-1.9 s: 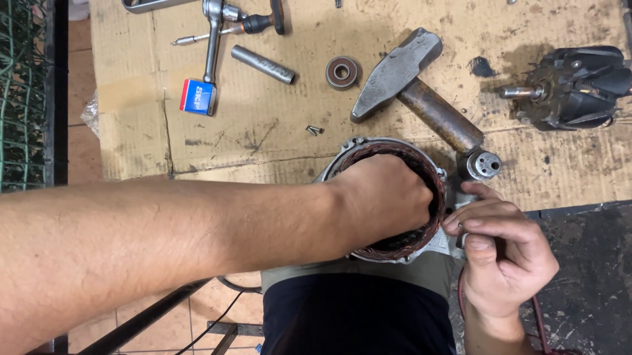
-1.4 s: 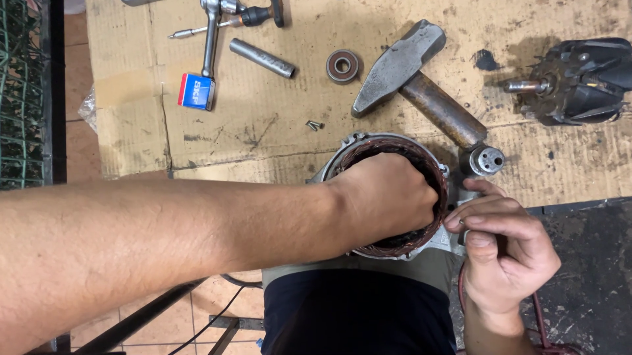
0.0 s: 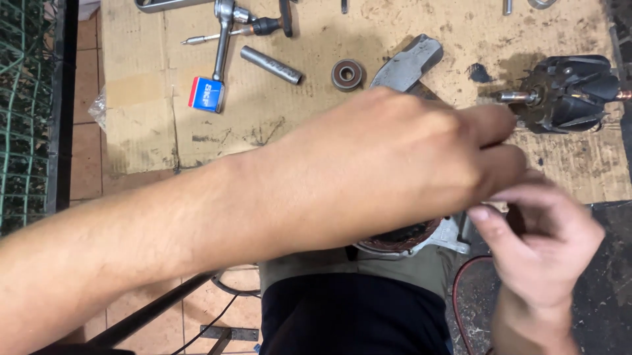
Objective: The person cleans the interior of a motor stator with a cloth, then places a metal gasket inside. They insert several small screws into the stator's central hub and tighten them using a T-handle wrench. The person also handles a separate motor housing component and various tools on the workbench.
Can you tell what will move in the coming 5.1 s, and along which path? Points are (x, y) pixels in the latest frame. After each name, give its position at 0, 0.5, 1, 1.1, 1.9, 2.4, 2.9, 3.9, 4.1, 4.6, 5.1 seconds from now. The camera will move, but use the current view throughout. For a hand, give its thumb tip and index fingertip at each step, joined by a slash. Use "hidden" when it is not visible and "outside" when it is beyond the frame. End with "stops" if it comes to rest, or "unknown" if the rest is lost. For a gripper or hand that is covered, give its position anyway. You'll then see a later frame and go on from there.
left hand: (458, 175)/(471, 167) (383, 160)/(377, 144) (279, 175)/(297, 168) (272, 174)/(294, 168) (250, 167)/(279, 162) (253, 166)/(281, 162) (255, 165)/(284, 163) (259, 165)/(287, 164) (262, 165)/(289, 164) (308, 139)/(315, 121) (315, 127)/(317, 120)
right hand: (475, 208)/(497, 189) (412, 171)/(414, 139) (437, 182)/(394, 177) (437, 180)/(394, 178) (426, 175)/(394, 179) (431, 178)/(401, 184) (431, 180)/(398, 181) (426, 165)/(407, 174) (426, 163)/(405, 175) (422, 163)/(403, 173) (426, 168)/(402, 168)

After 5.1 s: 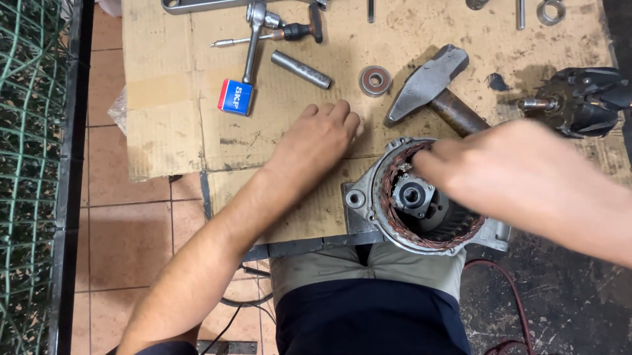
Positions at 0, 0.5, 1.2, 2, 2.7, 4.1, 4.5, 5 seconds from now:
small silver screw: (378, 121) (414, 109) (423, 128) (315, 106) (330, 114) stops
left hand: (347, 133)/(348, 126) (403, 125)/(409, 103) (412, 142)/(419, 125) (315, 111)/(315, 108) (326, 118)/(327, 115) stops
right hand: (467, 172)/(444, 172) (410, 168)/(420, 112) (466, 180)/(435, 134) (502, 183)/(448, 184) (483, 194)/(443, 194) (476, 173)/(454, 186) (467, 176)/(446, 185) (468, 172)/(462, 182)

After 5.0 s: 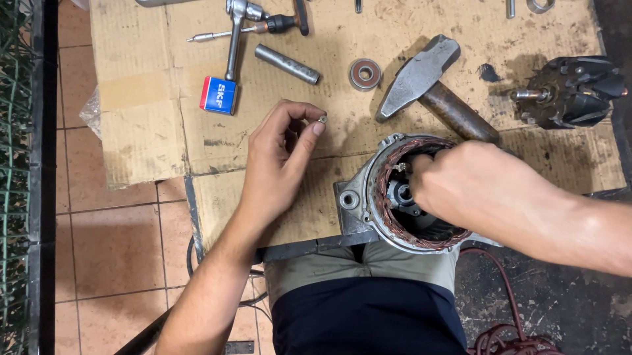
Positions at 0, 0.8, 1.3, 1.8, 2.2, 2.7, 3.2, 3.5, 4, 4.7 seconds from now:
right hand: (462, 171)/(456, 181) (458, 168)/(462, 182) (456, 166)/(440, 179) (456, 160)/(457, 189) (457, 163)/(426, 180) (458, 167)/(438, 176) (440, 173)/(429, 187) (440, 172)/(431, 189) (445, 177)/(423, 185) (454, 171)/(416, 178)

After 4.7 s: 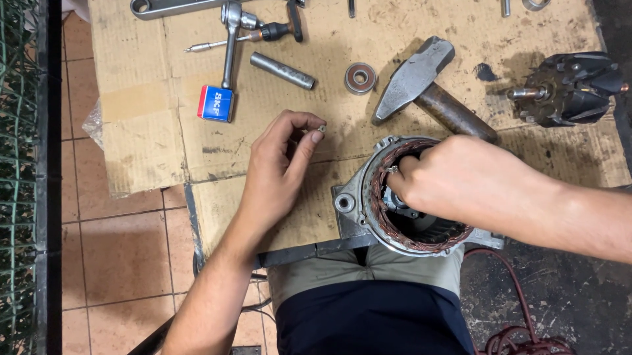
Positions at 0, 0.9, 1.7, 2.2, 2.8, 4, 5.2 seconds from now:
right hand: (451, 172)/(414, 180) (433, 202)/(415, 208) (403, 202)/(414, 209) (401, 208)/(415, 214) (398, 213)/(422, 211) stops

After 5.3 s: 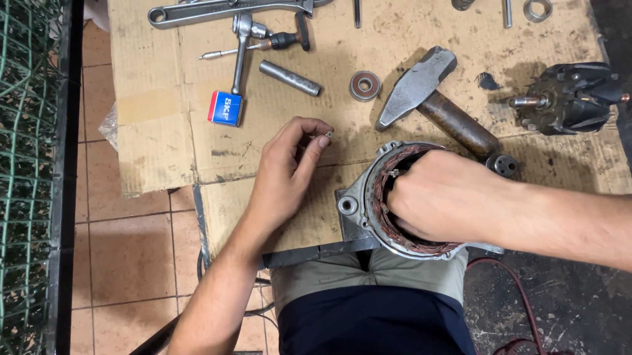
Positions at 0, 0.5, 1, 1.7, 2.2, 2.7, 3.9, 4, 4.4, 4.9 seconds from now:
T-handle wrench with black and orange grip: (274, 41) (274, 41) (274, 41) (274, 41) (274, 41) (274, 41) (274, 41) (274, 41) (266, 50) (352, 18)
small silver screw: (329, 133) (328, 134) (351, 153) hidden hidden hidden hidden hidden hidden hidden
left hand: (323, 136)/(329, 131) (324, 136)/(328, 131) (353, 156)/(349, 148) (333, 141)/(332, 127) (324, 129)/(327, 122) (315, 125)/(319, 119) (263, 103)/(279, 105) (267, 102)/(282, 104) (282, 48)/(292, 38) (471, 15)/outside
right hand: (402, 221)/(424, 214) (398, 217)/(423, 216) (403, 156)/(366, 143) (480, 191)/(427, 193) (448, 184)/(420, 194) (440, 181)/(428, 197) (431, 183)/(430, 199) (432, 181)/(431, 197) (453, 190)/(442, 199) (506, 97)/(538, 23)

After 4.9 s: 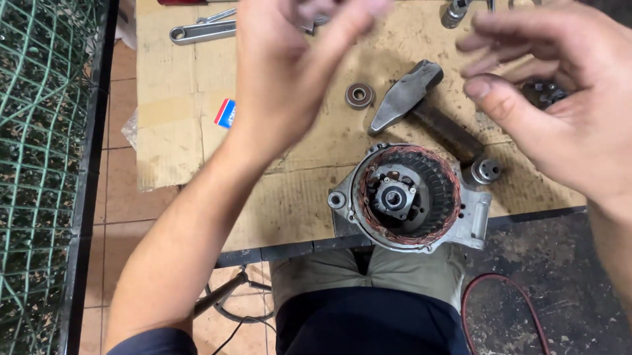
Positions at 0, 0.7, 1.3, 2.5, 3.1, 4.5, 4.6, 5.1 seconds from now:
T-handle wrench with black and orange grip: (311, 15) (443, 119) (447, 118) (451, 139) (462, 145) (443, 143) (437, 139) (422, 144)
left hand: (404, 13)/outside (436, 157)/(452, 96) (448, 155)/(457, 97) (444, 179)/(438, 95) (438, 176)/(429, 149) (437, 171)/(438, 121) (427, 163)/(427, 114) (421, 173)/(424, 107)
right hand: (466, 90)/(485, 25) (418, 161)/(428, 136) (420, 164)/(422, 125) (433, 164)/(439, 98) (429, 156)/(444, 103) (408, 150)/(423, 111) (421, 174)/(428, 118) (431, 165)/(423, 122)

